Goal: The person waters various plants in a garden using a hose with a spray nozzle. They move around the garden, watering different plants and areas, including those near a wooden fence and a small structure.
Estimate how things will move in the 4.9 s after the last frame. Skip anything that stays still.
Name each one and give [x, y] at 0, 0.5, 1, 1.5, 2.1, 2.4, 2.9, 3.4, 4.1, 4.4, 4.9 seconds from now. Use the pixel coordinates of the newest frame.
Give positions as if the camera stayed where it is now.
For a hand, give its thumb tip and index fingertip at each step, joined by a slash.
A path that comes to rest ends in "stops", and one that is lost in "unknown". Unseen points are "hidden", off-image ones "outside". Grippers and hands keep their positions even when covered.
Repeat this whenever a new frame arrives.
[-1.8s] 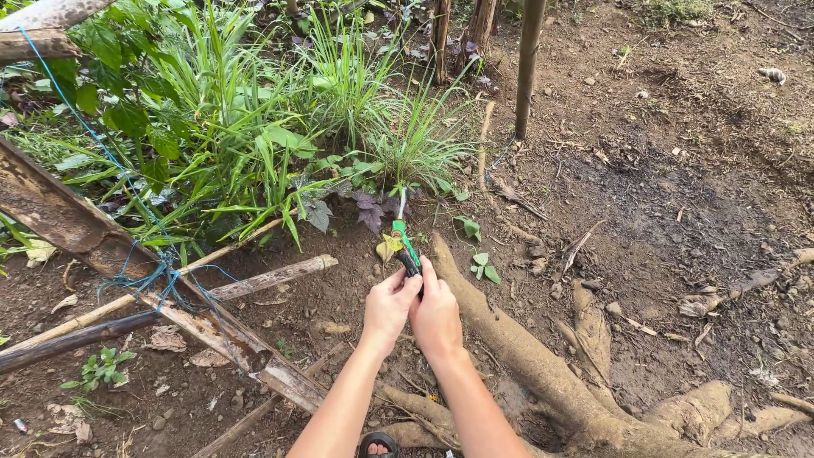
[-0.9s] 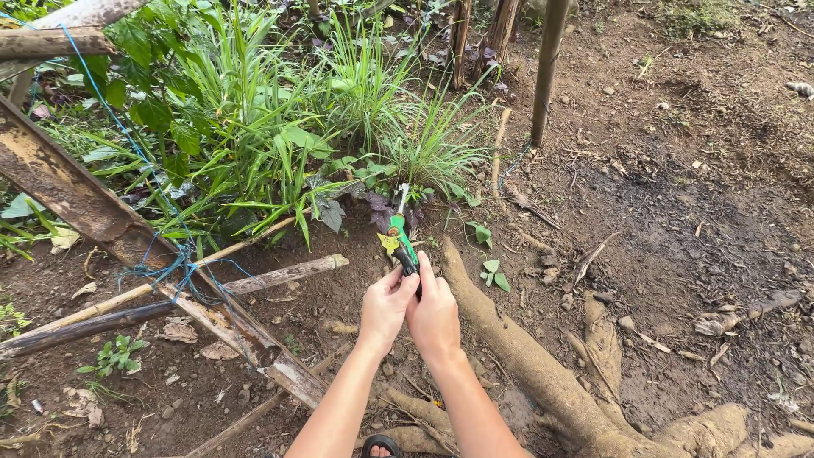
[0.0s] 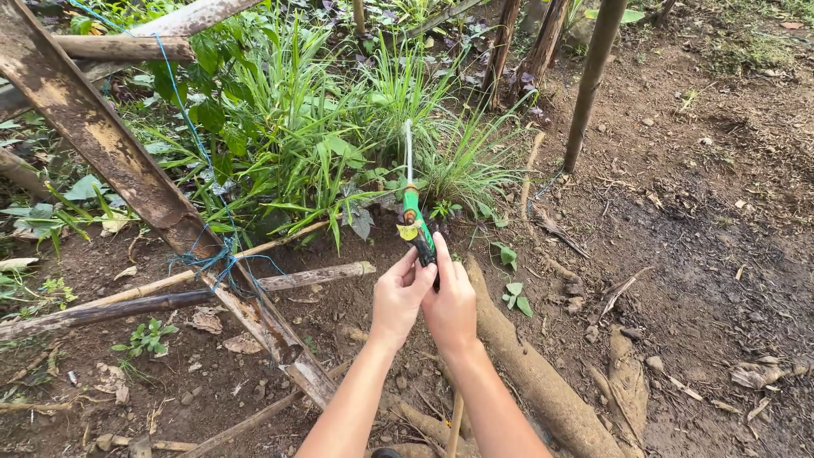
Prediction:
yellow garden hose: [455, 424] [448, 425] [446, 426] [447, 425] [447, 424] [450, 422] [453, 426] [449, 420] [440, 416] [439, 416] [453, 419]
left hand: [431, 268]/[426, 246] [422, 268]/[415, 246] [420, 267]/[416, 249] [423, 267]/[415, 250] [423, 269]/[417, 249] [427, 268]/[420, 250] [431, 270]/[423, 253] [434, 272]/[426, 250] [428, 278]/[412, 249] [424, 278]/[403, 251] [439, 274]/[426, 251]

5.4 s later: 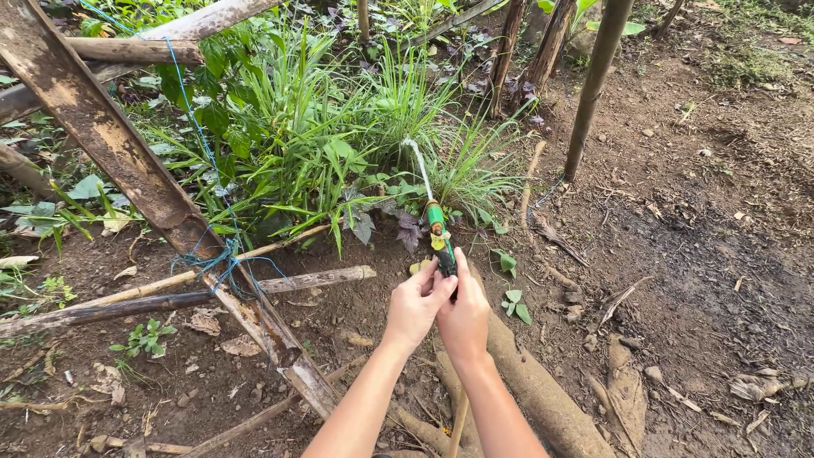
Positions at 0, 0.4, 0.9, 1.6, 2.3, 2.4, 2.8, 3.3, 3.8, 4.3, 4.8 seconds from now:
green and black spray nozzle: [440, 238] [441, 240] [443, 243] [398, 269] [295, 267] [282, 268] [239, 277] [229, 310] [155, 382] [108, 407] [94, 413]
yellow garden hose: [458, 426] [458, 427] [460, 429] [444, 457] hidden hidden hidden hidden hidden hidden hidden
left hand: [452, 279]/[438, 258] [453, 281]/[437, 259] [455, 283]/[441, 265] [413, 301]/[414, 292] [314, 302]/[320, 285] [302, 303]/[308, 286] [261, 307]/[266, 289] [261, 325]/[266, 318] [209, 383]/[203, 377] [146, 410]/[161, 400] [133, 419]/[153, 410]
right hand: [438, 276]/[460, 249] [438, 277]/[460, 250] [441, 280]/[462, 253] [409, 305]/[419, 274] [307, 304]/[317, 269] [295, 305]/[304, 268] [257, 313]/[261, 274] [258, 334]/[249, 299] [199, 402]/[175, 363] [142, 425]/[131, 390] [123, 435]/[113, 399]

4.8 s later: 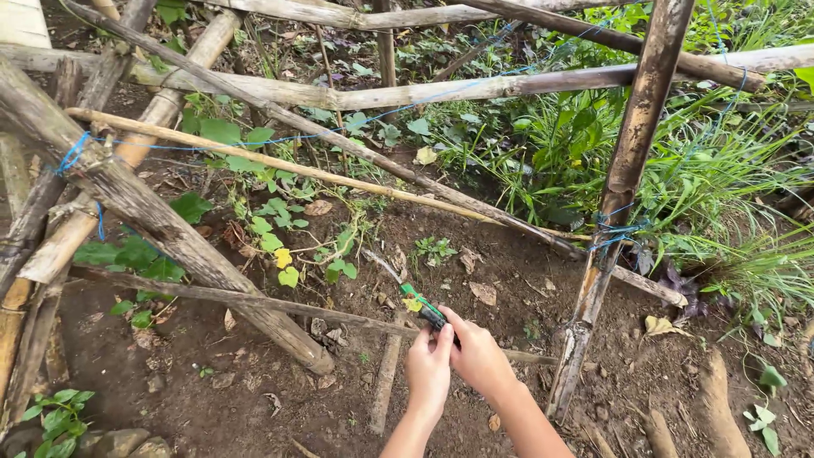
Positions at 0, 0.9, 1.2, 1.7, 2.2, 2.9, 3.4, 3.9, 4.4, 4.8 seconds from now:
green and black spray nozzle: [421, 305] [414, 304] [406, 295] [410, 292] [397, 279] [383, 261] [394, 282] [408, 288] [411, 287] [414, 285]
left hand: [447, 328]/[446, 326] [439, 323]/[447, 329] [430, 314]/[435, 315] [435, 310]/[441, 320] [425, 300]/[426, 298] [414, 284]/[401, 274] [422, 299]/[426, 313] [434, 306]/[436, 315] [439, 305]/[439, 318] [442, 306]/[442, 316]
right hand: [443, 336]/[440, 304] [439, 330]/[435, 303] [429, 322]/[426, 295] [432, 320]/[429, 292] [419, 308]/[419, 278] [401, 293]/[402, 260] [416, 309]/[414, 281] [426, 316]/[425, 289] [429, 317]/[428, 289] [432, 314]/[433, 287]

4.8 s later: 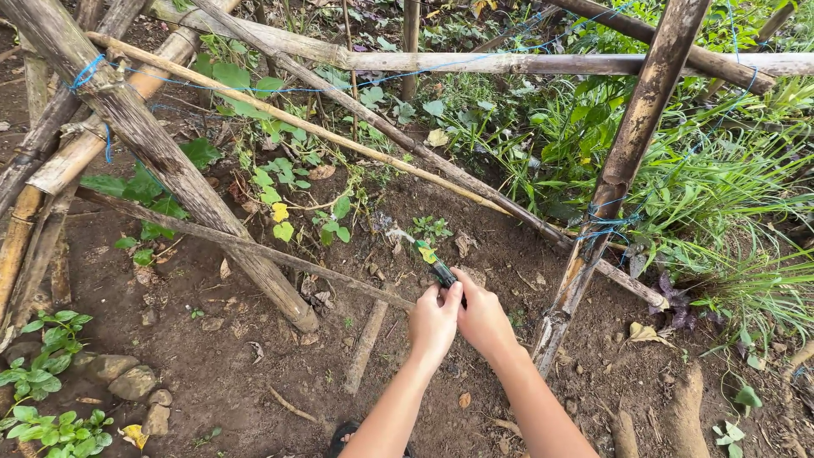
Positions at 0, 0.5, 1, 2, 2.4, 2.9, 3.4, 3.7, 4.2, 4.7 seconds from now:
green and black spray nozzle: [434, 262] [426, 261] [424, 263] [372, 266] [349, 263] [303, 261] [269, 278] [288, 285] [343, 304] [386, 322]
left hand: [457, 286]/[455, 297] [451, 283]/[448, 296] [447, 285]/[443, 300] [401, 296]/[384, 282] [377, 292]/[367, 278] [322, 294]/[320, 279] [289, 310]/[293, 312] [305, 318]/[310, 318] [360, 340]/[362, 339] [401, 358]/[403, 365]
right hand: [447, 291]/[452, 268] [439, 290]/[443, 266] [438, 292]/[444, 267] [386, 302]/[393, 268] [361, 297]/[371, 263] [314, 300]/[327, 264] [277, 317]/[291, 281] [293, 323]/[310, 290] [346, 346]/[363, 311] [392, 364]/[409, 331]

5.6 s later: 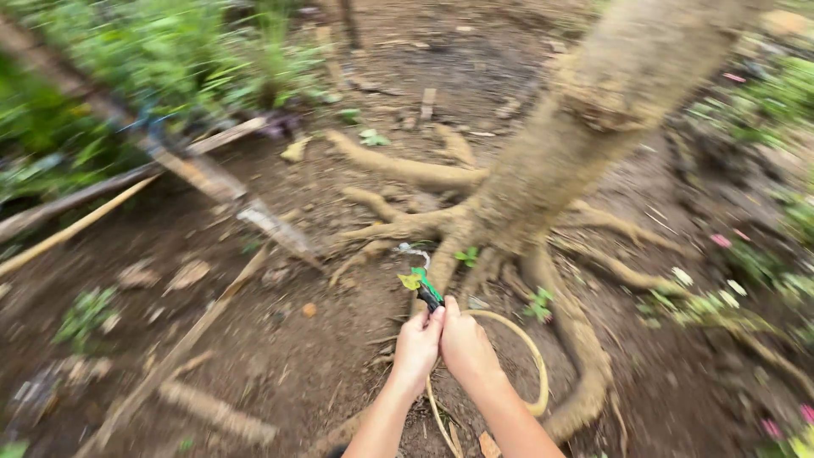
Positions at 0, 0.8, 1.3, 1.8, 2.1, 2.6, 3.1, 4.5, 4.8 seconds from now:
green and black spray nozzle: [425, 289] outside outside hidden hidden hidden outside hidden hidden
yellow garden hose: [534, 350] outside outside outside outside outside outside outside outside
left hand: [439, 310]/[448, 312] outside outside outside outside outside outside outside outside
right hand: [443, 318]/[448, 300] outside outside unknown

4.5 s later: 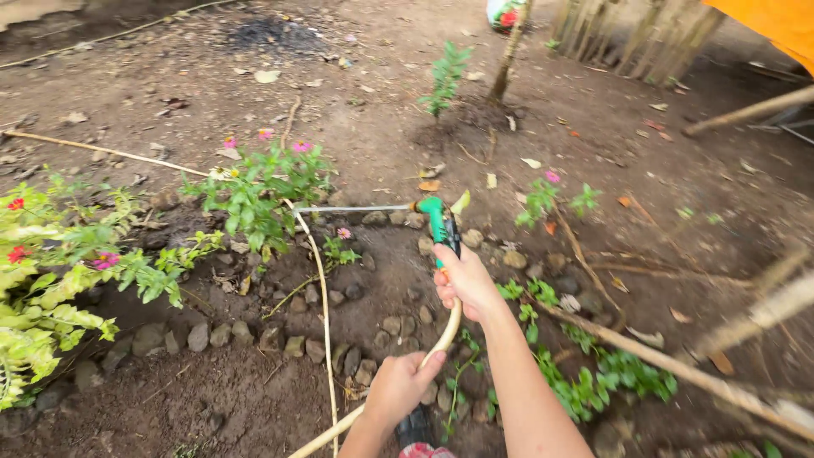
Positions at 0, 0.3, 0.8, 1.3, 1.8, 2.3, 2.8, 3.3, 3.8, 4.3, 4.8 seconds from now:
green and black spray nozzle: [440, 226] [391, 177] [343, 102] [273, 66] [223, 107] [201, 116] [219, 72] [218, 43] [215, 47] [228, 24] outside
yellow garden hose: [354, 417] [342, 367] [400, 166] [365, 122] [308, 108] [342, 149] [350, 117] [374, 78] [356, 56] [339, 30] [313, 2]
left hand: [439, 353]/[424, 378] [414, 293]/[406, 322] [405, 179]/[402, 209] [332, 110]/[346, 116] [264, 120]/[272, 123] [276, 129]/[268, 142] [307, 108]/[319, 123] [318, 63]/[335, 78] [297, 37]/[318, 49] [287, 19]/[302, 30] outside/[283, 13]
right hand: [435, 246]/[438, 259] [391, 198]/[397, 209] [350, 117]/[362, 126] [291, 77]/[299, 83] [246, 109]/[252, 114] [223, 117]/[226, 124] [235, 78]/[237, 83] [222, 45]/[232, 54] [215, 49]/[228, 54] [223, 23]/[236, 31] outside

